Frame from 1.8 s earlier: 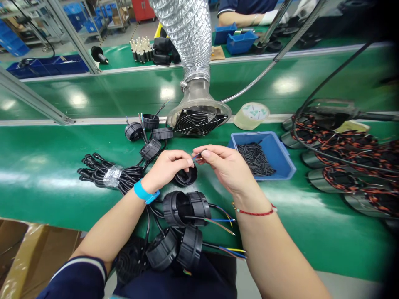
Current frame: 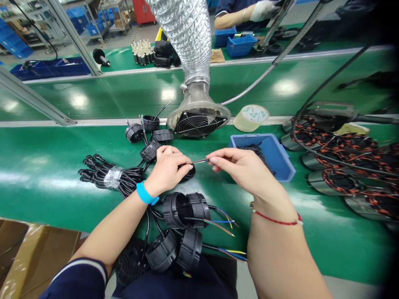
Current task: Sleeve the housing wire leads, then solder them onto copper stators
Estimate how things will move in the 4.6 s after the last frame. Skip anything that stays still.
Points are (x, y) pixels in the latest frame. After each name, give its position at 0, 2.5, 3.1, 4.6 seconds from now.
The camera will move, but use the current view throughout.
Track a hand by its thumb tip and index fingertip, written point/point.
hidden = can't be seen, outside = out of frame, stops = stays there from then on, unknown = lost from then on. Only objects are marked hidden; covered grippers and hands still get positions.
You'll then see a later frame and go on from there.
black round housing with wire leads: (186, 171) (172, 150) stops
black round housing with wire leads: (132, 262) (128, 291) (156, 283) (195, 185)
left hand: (191, 167)/(192, 168) (138, 274)/(135, 242) (145, 236)/(152, 184) (203, 164)/(201, 169)

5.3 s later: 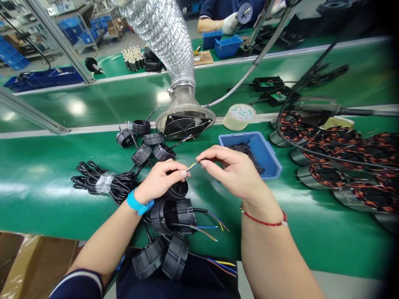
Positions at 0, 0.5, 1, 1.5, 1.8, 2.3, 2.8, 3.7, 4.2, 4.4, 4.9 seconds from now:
black round housing with wire leads: (178, 188) (176, 187) (174, 186) (174, 187) (174, 188) (174, 189) (175, 189) (173, 184) (128, 155) stops
left hand: (188, 172)/(190, 179) (186, 169)/(184, 175) (184, 166)/(181, 173) (185, 166)/(182, 173) (186, 166)/(182, 174) (186, 170)/(184, 178) (187, 171)/(185, 177) (181, 173)/(181, 176) (116, 143)/(101, 130) (159, 183)/(165, 184) (145, 223)/(148, 221)
right hand: (202, 161)/(196, 162) (198, 161)/(193, 159) (192, 165)/(186, 165) (194, 154)/(193, 152) (189, 160)/(187, 158) (192, 157)/(190, 159) (191, 159)/(187, 164) (188, 166)/(186, 163) (225, 153)/(222, 146) (223, 156)/(220, 150) (225, 153)/(222, 151)

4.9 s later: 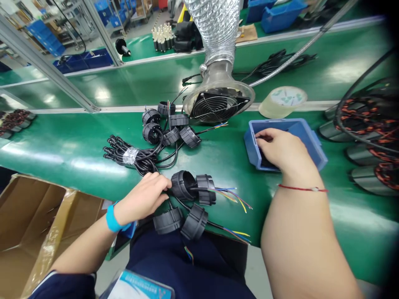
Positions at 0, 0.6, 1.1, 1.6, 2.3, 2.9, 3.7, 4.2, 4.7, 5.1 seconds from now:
black round housing with wire leads: (183, 185) (189, 173) (205, 162) (201, 162) (201, 160) (199, 160) (199, 163) stops
small black wire sleeves: hidden hidden (261, 125) (241, 126) (237, 131) (223, 133) (233, 136) (225, 137) (218, 139) (216, 138)
left hand: (165, 193)/(168, 191) (201, 164)/(198, 165) (216, 151)/(217, 151) (211, 144)/(213, 149) (211, 142)/(210, 148) (208, 142)/(208, 145) (211, 149)/(210, 155) (208, 145)/(209, 151) (201, 145)/(202, 151) (201, 146)/(201, 151)
right hand: (257, 140)/(253, 139) (257, 137)/(252, 136) (260, 121)/(255, 122) (238, 125)/(238, 126) (235, 131)/(233, 133) (222, 131)/(218, 133) (227, 132)/(223, 133) (226, 136)/(219, 142) (224, 139)/(216, 137) (223, 140)/(214, 139)

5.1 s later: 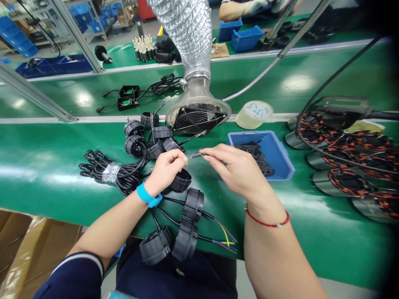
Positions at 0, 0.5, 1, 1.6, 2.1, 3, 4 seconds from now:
black round housing with wire leads: (181, 180) (180, 181) (181, 181) (179, 174) (182, 178) (167, 158) (167, 158)
black round housing with wire leads: (193, 204) (193, 204) (193, 204) (193, 204) (193, 204) hidden (191, 236)
small black wire sleeves: (199, 154) (196, 162) (196, 155) hidden hidden hidden hidden
left hand: (184, 161)/(185, 167) (189, 163)/(187, 170) (191, 161)/(190, 167) (188, 160)/(188, 165) (189, 162)/(189, 169) (210, 216)/(217, 216) (203, 236)/(200, 243)
right hand: (205, 156)/(196, 154) (202, 162)/(195, 164) (197, 153)/(193, 148) (186, 156)/(187, 155) (199, 150)/(196, 150) (232, 151)/(229, 148) (234, 141)/(232, 141)

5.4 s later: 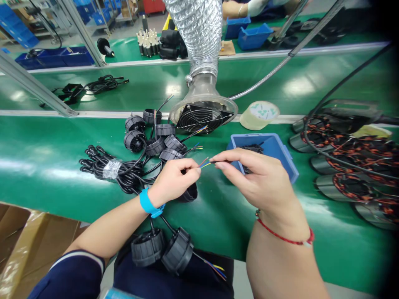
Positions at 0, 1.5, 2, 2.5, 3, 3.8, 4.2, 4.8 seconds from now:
left hand: (199, 170)/(196, 180) (201, 170)/(198, 181) (202, 170)/(198, 181) (202, 172)/(197, 183) (202, 173)/(197, 184) (198, 174)/(198, 162) (199, 174)/(196, 159) (204, 184)/(207, 181)
right hand: (219, 163)/(211, 164) (226, 149)/(211, 152) (241, 151)/(239, 152) (233, 145)/(233, 146) (213, 159)/(213, 161) (201, 162)/(201, 164) (200, 167)/(197, 163) (241, 152)/(238, 151)

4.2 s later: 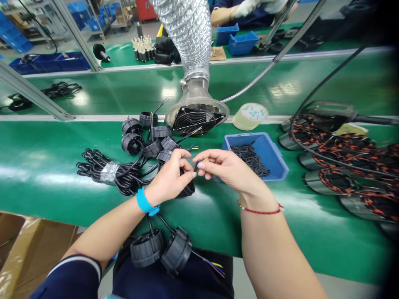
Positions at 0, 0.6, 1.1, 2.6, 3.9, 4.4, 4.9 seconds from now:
black round housing with wire leads: (186, 188) (191, 192) (197, 188) stops
black round housing with wire leads: (177, 252) (177, 252) (174, 260) (183, 191) stops
small black wire sleeves: hidden hidden hidden (204, 156) (208, 161) (213, 157) (212, 157)
left hand: (195, 174)/(192, 160) (200, 183)/(203, 180) (191, 265)/(195, 266) (190, 160)/(189, 163) (190, 161)/(193, 175) (192, 164)/(191, 180) (191, 164)/(190, 179)
right hand: (195, 166)/(193, 163) (235, 152)/(232, 151) (232, 152)/(229, 151) (208, 155)/(209, 156) (206, 159)/(207, 160) (218, 155)/(217, 153) (214, 155)/(214, 154)

